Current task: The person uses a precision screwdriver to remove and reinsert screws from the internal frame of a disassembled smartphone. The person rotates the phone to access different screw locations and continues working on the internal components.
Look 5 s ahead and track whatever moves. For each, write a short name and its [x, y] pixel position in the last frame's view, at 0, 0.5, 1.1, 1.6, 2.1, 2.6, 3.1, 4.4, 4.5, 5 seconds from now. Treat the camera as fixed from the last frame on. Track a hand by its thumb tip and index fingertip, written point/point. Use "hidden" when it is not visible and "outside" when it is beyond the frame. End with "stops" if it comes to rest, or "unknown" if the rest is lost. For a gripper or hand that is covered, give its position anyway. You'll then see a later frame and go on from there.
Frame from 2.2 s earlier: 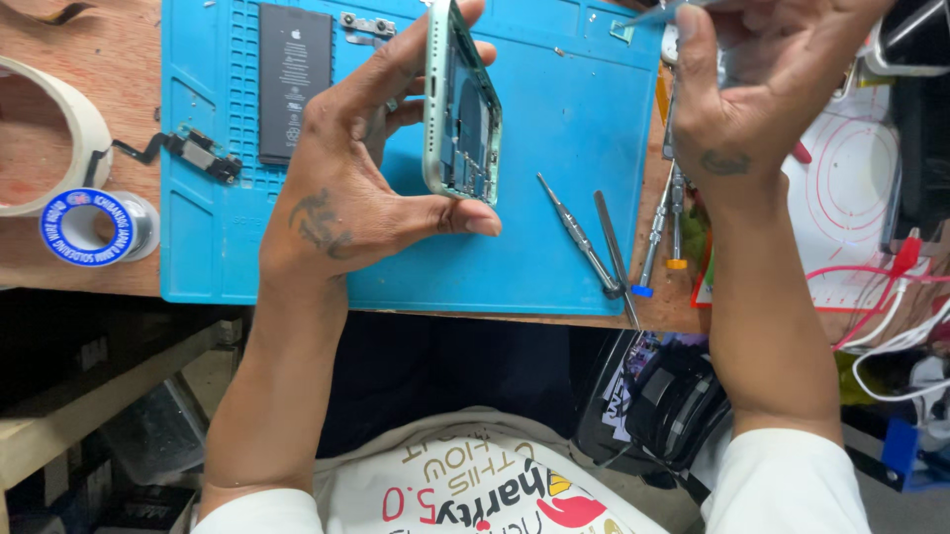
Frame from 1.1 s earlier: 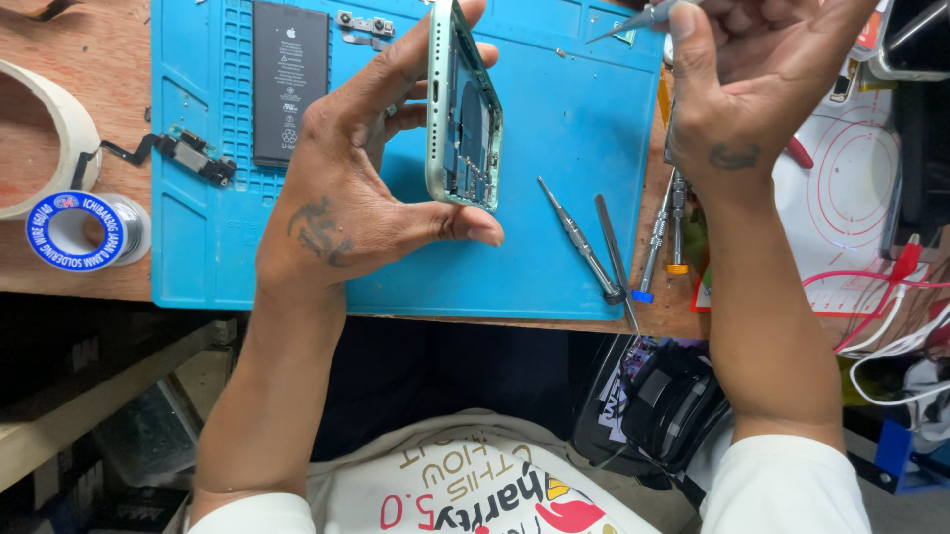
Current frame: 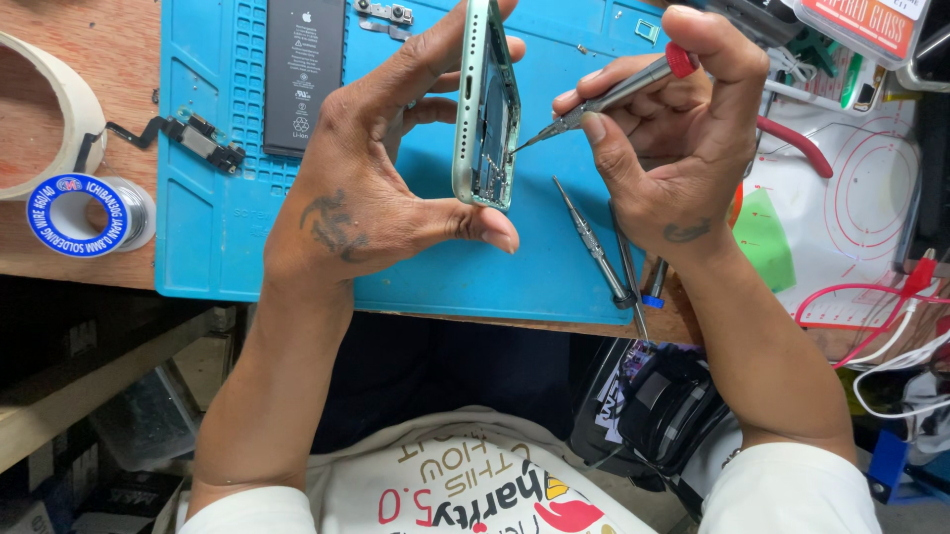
opened mint-green smartphone frame: [488, 107] [488, 107] [486, 103] [481, 107] [483, 106] [489, 108] [490, 108] [452, 216] [456, 221] [465, 221]
red-capped silver precision screwdriver: [612, 98] [612, 98] [604, 107] [525, 140] [525, 135] [529, 142] [530, 136] [674, 119] [672, 122] [677, 114]
right hand: [587, 116]/[677, 40] [588, 118]/[675, 42] [574, 128]/[655, 54] [516, 155]/[530, 96] [521, 151]/[541, 101] [522, 155]/[534, 103] [531, 151]/[544, 96] [632, 136]/[781, 64] [627, 140]/[770, 66] [633, 133]/[758, 55]

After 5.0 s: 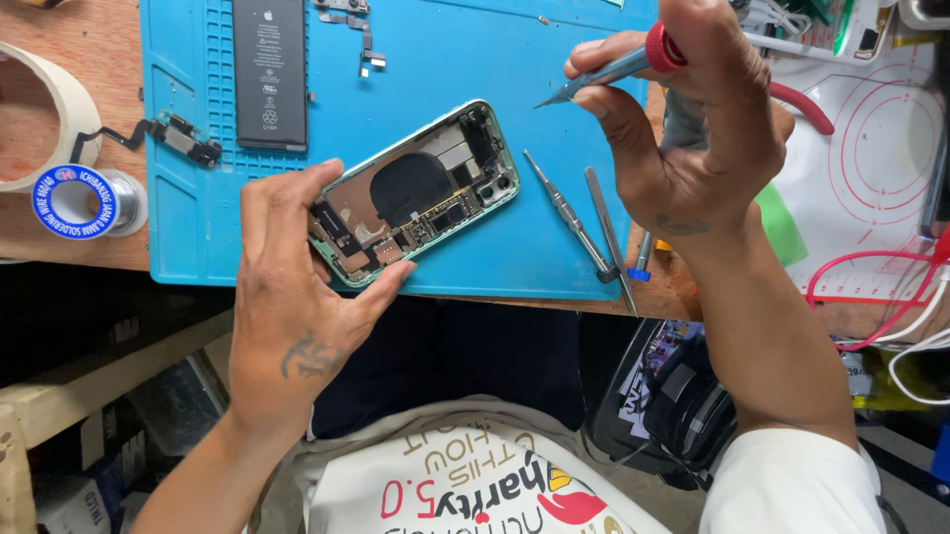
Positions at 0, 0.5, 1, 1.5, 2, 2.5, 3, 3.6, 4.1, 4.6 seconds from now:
opened mint-green smartphone frame: [414, 193] [420, 191] [448, 213] [469, 211] [479, 216] [490, 217] stops
red-capped silver precision screwdriver: [613, 71] [612, 66] [610, 69] [616, 73] outside outside outside outside outside outside
left hand: [411, 268]/[328, 160] [420, 262]/[346, 168] [423, 324]/[391, 214] [477, 302]/[423, 213] [466, 186]/[462, 156] [457, 202]/[445, 194] [440, 66]/[437, 63] [461, 49]/[466, 47] [456, 61]/[467, 52] [454, 55]/[465, 48]
right hand: [581, 97]/outside [576, 92]/outside [582, 99]/[675, 6] [582, 106]/[678, 7] [706, 26]/outside [696, 15]/outside outside [680, 8]/outside outside outside

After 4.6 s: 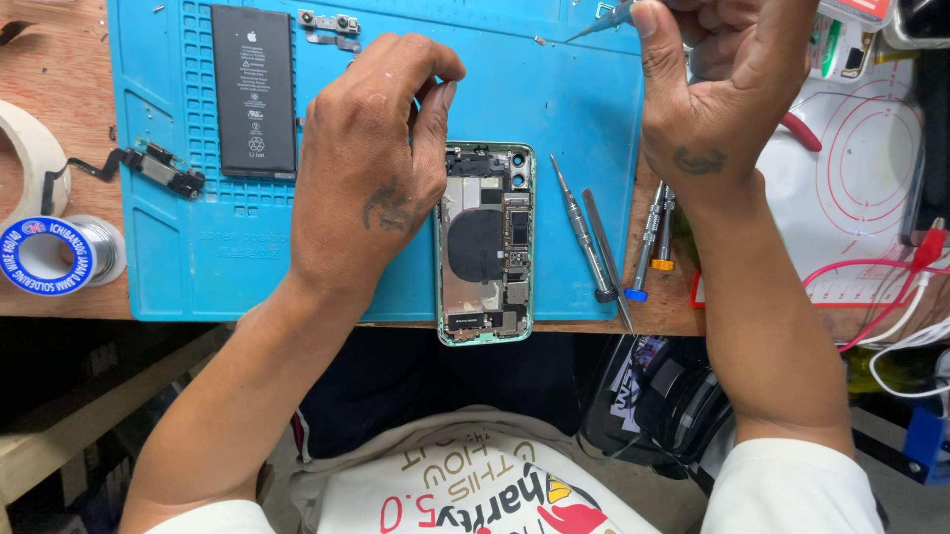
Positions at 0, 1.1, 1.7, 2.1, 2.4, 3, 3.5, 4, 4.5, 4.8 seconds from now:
red-capped silver precision screwdriver: [615, 16] [650, 17] [625, 84] [557, 124] [654, 59] [641, 26] stops
left hand: [445, 83]/[456, 75] [454, 148]/[444, 138] [453, 145]/[443, 141] [454, 149]/[439, 146] [450, 149]/[438, 143] [455, 149]/[445, 142] [456, 143]/[444, 139] [443, 130]/[440, 131] stops
right hand: [647, 20]/outside [644, 45]/outside [595, 104]/[703, 24] [532, 149]/[599, 73] [617, 84]/[729, 17] [666, 40]/outside [662, 33]/outside [663, 40]/outside [658, 34]/outside [662, 38]/outside

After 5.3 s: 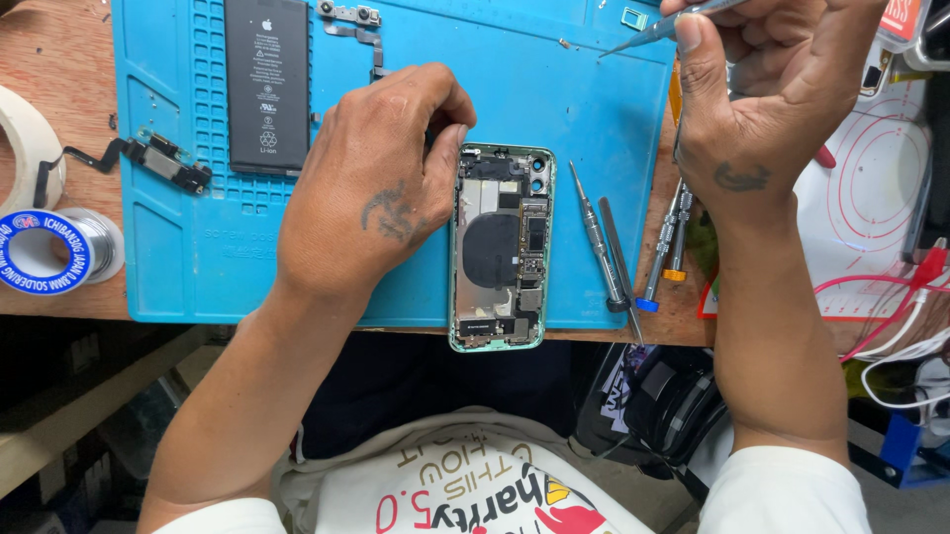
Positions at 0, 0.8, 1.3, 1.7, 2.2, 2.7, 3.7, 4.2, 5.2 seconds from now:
red-capped silver precision screwdriver: [671, 25] [644, 22] [669, 47] [662, 51] [666, 50] [722, 76] [703, 120] [701, 120] [721, 137]
left hand: [459, 128]/[458, 127] [459, 127]/[458, 127] [509, 135]/[499, 97] [538, 150]/[530, 119] [542, 143]/[525, 132] [537, 141]/[523, 133] [537, 149]/[526, 138] [540, 154]/[526, 138] [545, 157]/[536, 144]
right hand: [690, 30]/outside [673, 30]/outside [696, 40]/outside [677, 41]/outside [681, 44]/outside [720, 71]/[829, 12] [711, 106]/[839, 44] [709, 111]/[842, 44] [722, 123]/[867, 55]

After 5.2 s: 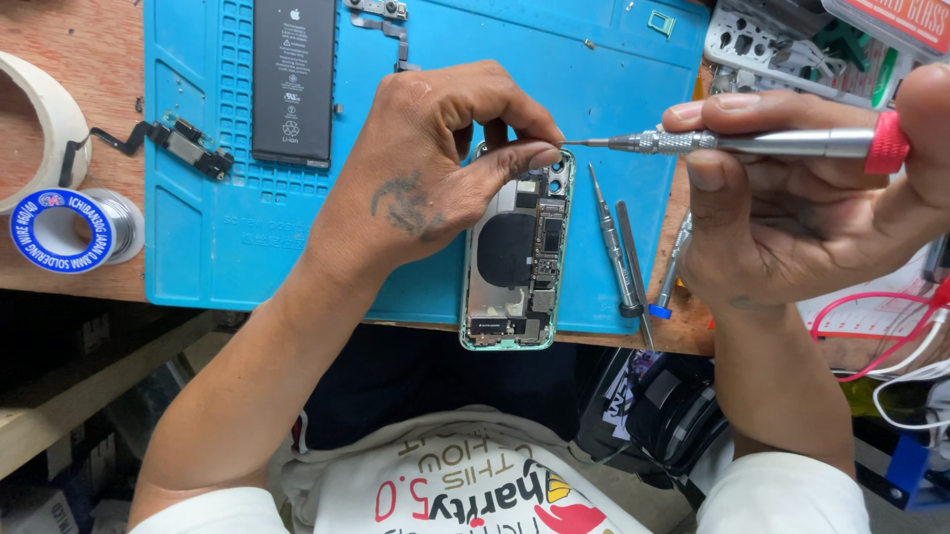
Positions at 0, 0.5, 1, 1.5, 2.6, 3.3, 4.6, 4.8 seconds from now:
red-capped silver precision screwdriver: [742, 142] [735, 152] [730, 146] [621, 126] [604, 122] [602, 124] [599, 133] [599, 132]
left hand: [562, 157]/[552, 143] [566, 162]/[552, 148] [543, 152]/[539, 121] [480, 123]/[475, 116] [489, 141]/[475, 132] [489, 146]/[477, 136] [469, 131]/[471, 129] [471, 131]/[473, 128]
right hand: [744, 128]/[899, 63] [739, 142]/[897, 75] [725, 141]/[894, 64] [584, 150]/[696, 63] [574, 146]/[673, 64] [573, 148]/[671, 65] [569, 151]/[670, 75] [568, 148]/[666, 78]

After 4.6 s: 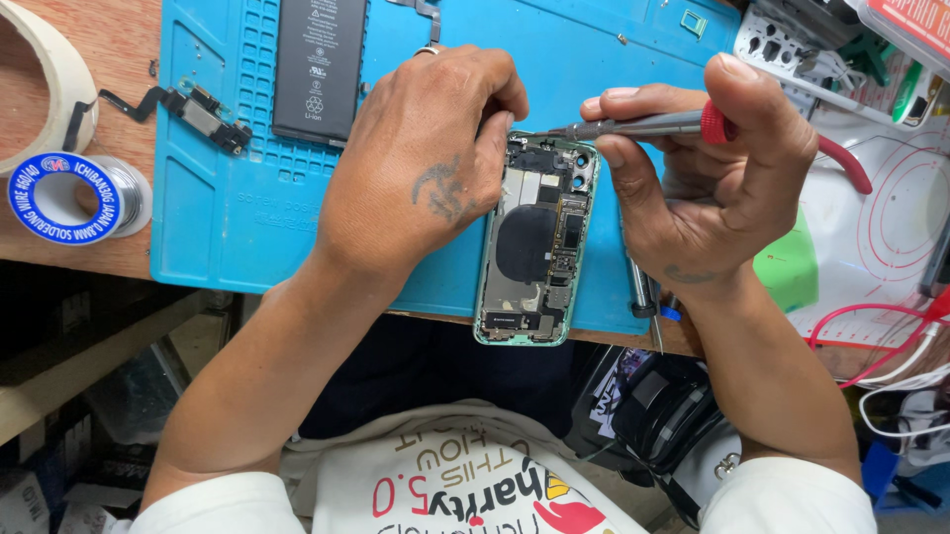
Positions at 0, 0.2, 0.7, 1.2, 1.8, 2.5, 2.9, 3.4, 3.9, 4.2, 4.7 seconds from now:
red-capped silver precision screwdriver: [641, 128] [641, 127] [631, 126] [634, 130] [628, 129] [590, 127] [566, 115] [566, 99] [558, 120] [560, 117] [565, 124]
right hand: [604, 145]/[727, 72] [603, 142]/[722, 74] [598, 145]/[706, 78] [598, 146]/[705, 79] [596, 143]/[702, 76] [566, 142]/[639, 69] [554, 133]/[604, 59] [549, 130]/[597, 46] [542, 131]/[578, 68] [558, 124]/[584, 66] [554, 131]/[590, 76]

